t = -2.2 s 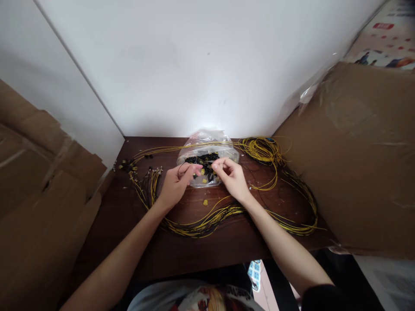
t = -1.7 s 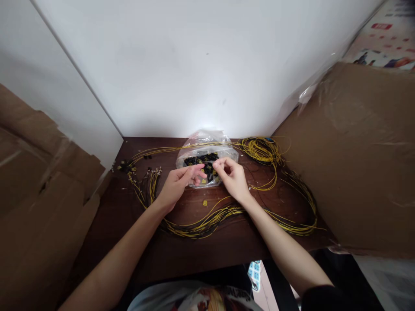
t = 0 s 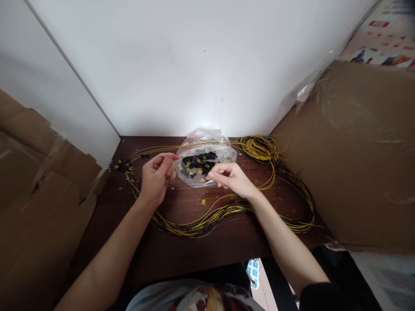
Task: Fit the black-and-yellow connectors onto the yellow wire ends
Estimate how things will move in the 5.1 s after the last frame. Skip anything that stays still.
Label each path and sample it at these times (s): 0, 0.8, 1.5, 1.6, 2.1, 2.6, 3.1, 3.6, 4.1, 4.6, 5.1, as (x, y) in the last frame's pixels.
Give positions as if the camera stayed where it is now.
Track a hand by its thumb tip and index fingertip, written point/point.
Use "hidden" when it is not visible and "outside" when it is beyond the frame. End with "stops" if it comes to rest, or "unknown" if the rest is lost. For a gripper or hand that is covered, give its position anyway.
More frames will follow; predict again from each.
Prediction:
thin black wire: (191, 175) (206, 177) (200, 158) (194, 154) (194, 135) (195, 138) (195, 143) (195, 144) (194, 142) (193, 140) (192, 138)
left hand: (175, 156)/(178, 161) (115, 154)/(123, 156) (130, 152)/(135, 155) (142, 150)/(147, 155) (194, 169)/(198, 173) (201, 177)/(204, 176) (198, 172)/(196, 166) (201, 174)/(198, 170) (203, 177)/(201, 173) (198, 174)/(200, 173) (198, 174)/(199, 173)
right hand: (209, 175)/(209, 181) (308, 143)/(305, 155) (273, 141)/(262, 154) (239, 155)/(239, 167) (202, 185)/(210, 188) (201, 187)/(206, 189) (201, 193)/(207, 197) (199, 191)/(208, 195) (204, 180)/(203, 179) (207, 174)/(205, 176) (205, 176)/(203, 177)

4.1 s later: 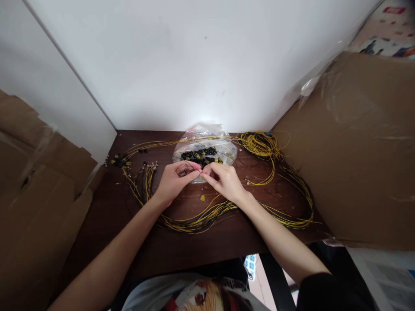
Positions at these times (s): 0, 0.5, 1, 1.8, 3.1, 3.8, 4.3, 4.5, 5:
thin black wire: (193, 136) (192, 134) (191, 132) (191, 133) (194, 128) (195, 130) (197, 131) stops
small black connector: hidden hidden hidden hidden (207, 161) (200, 165) (201, 168) stops
right hand: (203, 175)/(202, 174) (206, 170)/(204, 171) (204, 172)/(202, 172) (202, 174)/(201, 176) (208, 164)/(209, 167) (202, 169)/(203, 171) (203, 172)/(205, 174) (205, 173)/(206, 175) (206, 175)/(206, 177)

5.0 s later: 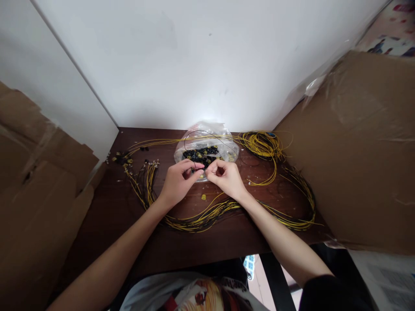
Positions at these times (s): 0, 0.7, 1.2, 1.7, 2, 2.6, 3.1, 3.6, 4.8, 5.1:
thin black wire: (201, 130) (209, 137) stops
right hand: (208, 174)/(208, 176) (209, 176)/(209, 178) (210, 173)/(209, 174) (210, 174)/(210, 176) (207, 171)/(207, 173) (207, 169)/(208, 167) (208, 169)/(211, 169) (208, 168)/(210, 168) (206, 173)/(206, 173) (207, 175)/(209, 178)

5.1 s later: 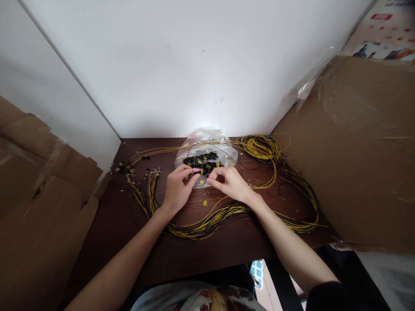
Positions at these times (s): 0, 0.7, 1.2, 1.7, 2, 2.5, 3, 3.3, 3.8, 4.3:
thin black wire: (209, 143) (209, 144) (209, 145) (209, 145) (208, 146) (210, 147) (212, 150) stops
right hand: (208, 181)/(210, 184) (211, 173)/(210, 175) (210, 174)/(210, 178) (211, 175)/(212, 181) (210, 175)/(211, 180) (209, 176)/(212, 183) (209, 178)/(211, 183) stops

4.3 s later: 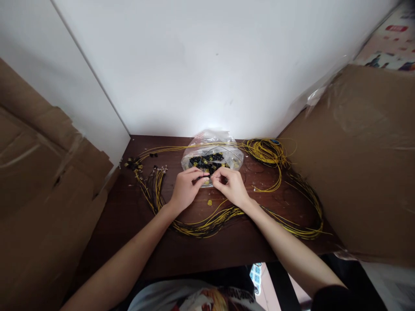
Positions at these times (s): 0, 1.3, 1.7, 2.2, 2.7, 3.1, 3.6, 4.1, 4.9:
thin black wire: (220, 151) (228, 157) stops

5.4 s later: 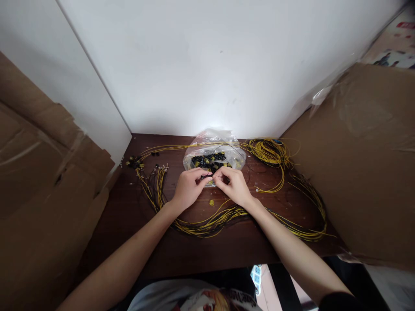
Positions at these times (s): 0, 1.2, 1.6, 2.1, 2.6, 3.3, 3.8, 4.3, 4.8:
thin black wire: (232, 158) (233, 158) (235, 160) (239, 162) (241, 163) (243, 165) (243, 163) (242, 163) (245, 164)
right hand: (216, 178)/(217, 183) (215, 178)/(217, 184) (213, 177)/(211, 174) (216, 178)/(214, 177) (218, 178)/(218, 182) (217, 178)/(217, 183) (216, 181)/(216, 184) (214, 179)/(212, 182) (215, 176)/(213, 172)

